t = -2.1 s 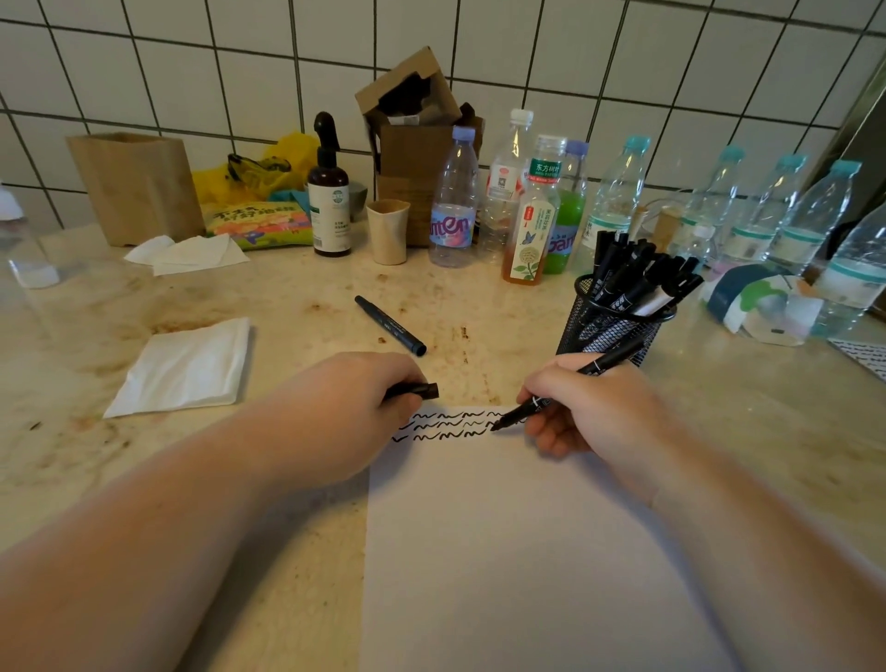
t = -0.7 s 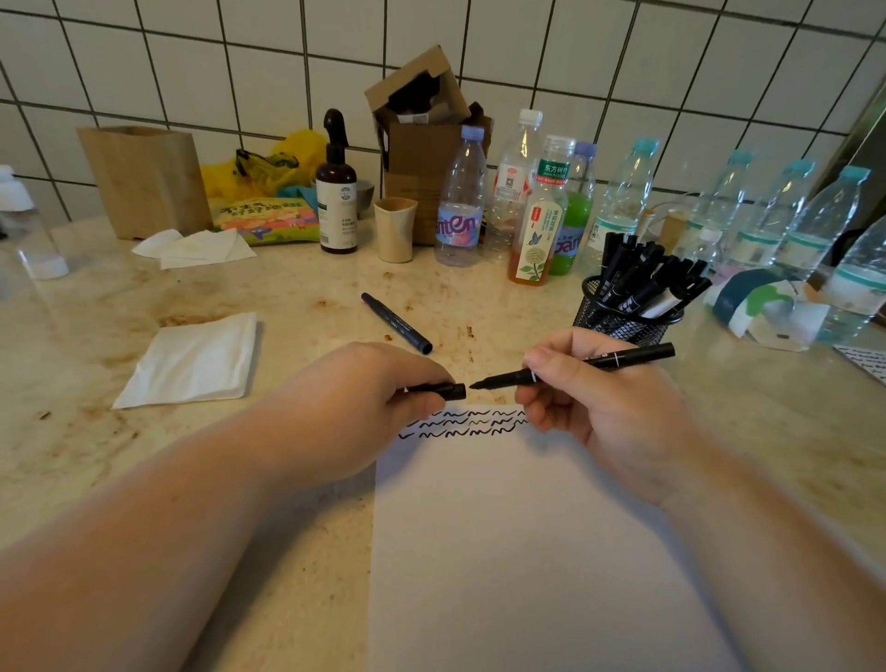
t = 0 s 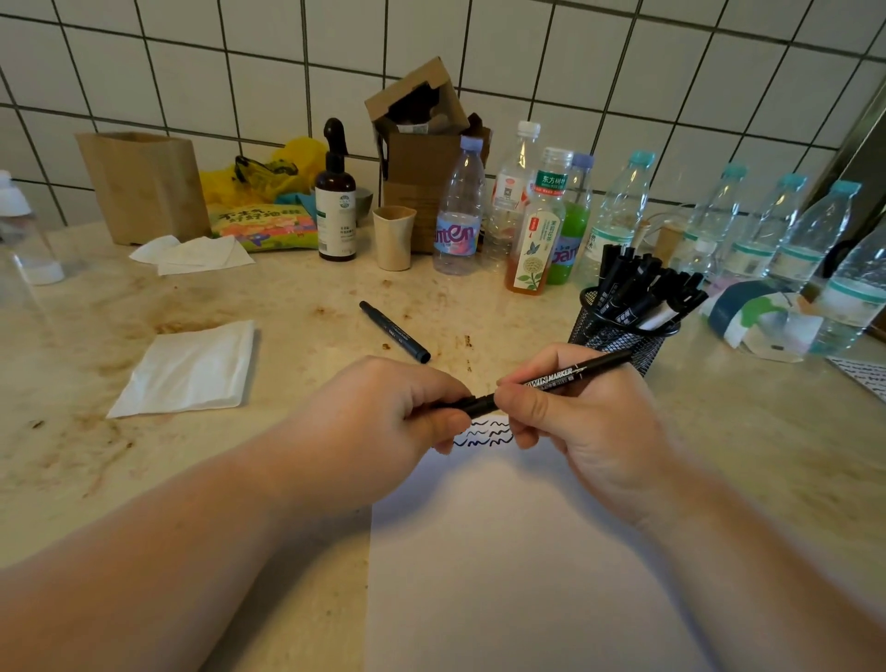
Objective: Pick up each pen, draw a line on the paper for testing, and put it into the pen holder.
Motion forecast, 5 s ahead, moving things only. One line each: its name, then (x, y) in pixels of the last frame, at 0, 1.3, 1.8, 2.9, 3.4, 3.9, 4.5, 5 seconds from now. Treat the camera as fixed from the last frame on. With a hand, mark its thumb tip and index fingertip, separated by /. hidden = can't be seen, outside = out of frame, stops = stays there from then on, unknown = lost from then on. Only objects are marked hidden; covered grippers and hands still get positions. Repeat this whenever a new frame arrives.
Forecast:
slim black marker pen: (551, 381) (632, 272) hidden hidden hidden hidden hidden hidden
thick black marker pen: (395, 333) (395, 333) (395, 333) (487, 380) (569, 405) (597, 386) (588, 403) (588, 405)
black pen cap: hidden hidden hidden hidden hidden (428, 366) (426, 411) (426, 410)
left hand: (464, 411)/(465, 433) (457, 405)/(462, 402) (441, 403)/(440, 419) (443, 378)/(460, 367) (499, 436)/(478, 464) (444, 368)/(433, 399) (437, 406)/(426, 412) (435, 407)/(428, 413)
right hand: (494, 393)/(505, 388) (614, 270)/(627, 285) (447, 331)/(447, 333) (537, 379)/(550, 387) (540, 392)/(525, 420) (561, 372)/(545, 391) (544, 401)/(550, 422) (546, 401)/(548, 422)

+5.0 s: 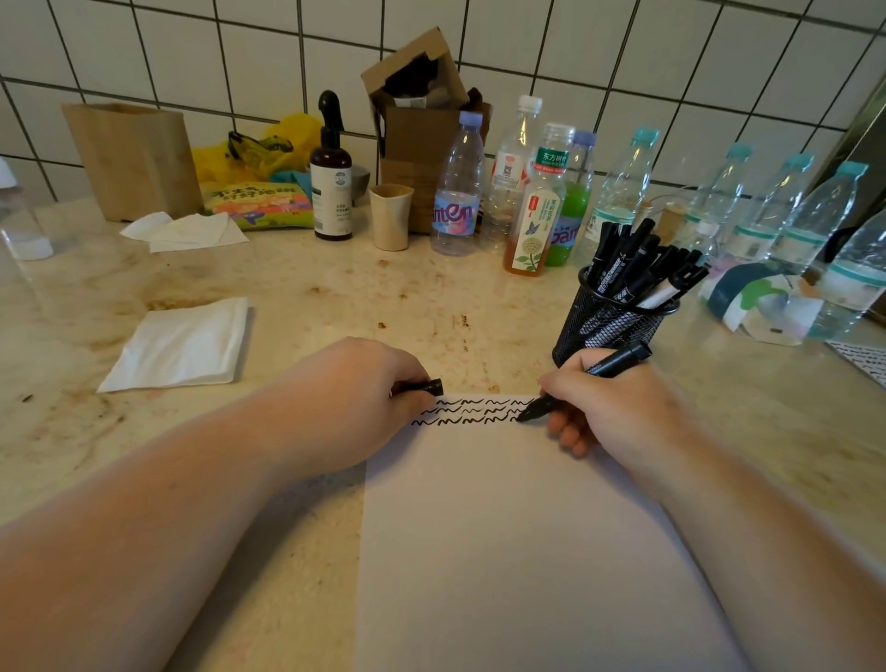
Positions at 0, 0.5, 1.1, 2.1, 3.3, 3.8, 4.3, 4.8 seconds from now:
thick black marker pen: (584, 382) (598, 368) (528, 371) (522, 383) (650, 190) (628, 235) hidden hidden
black pen cap: (421, 388) (426, 386) (438, 380) hidden hidden hidden hidden hidden
black mesh pen holder: (609, 323) (609, 323) (609, 323) (609, 323) (609, 323) (609, 323) (609, 323) (630, 328)
left hand: (430, 384)/(423, 391) (434, 383)/(430, 387) (453, 381)/(458, 381) (443, 396)/(451, 406) (435, 350)/(440, 352) stops
right hand: (542, 379)/(543, 399) (551, 357)/(558, 377) (542, 358)/(528, 360) (520, 369)/(516, 373) (650, 137)/(655, 144) (622, 172)/(608, 208) (570, 230)/(568, 238) (595, 316)/(626, 271)

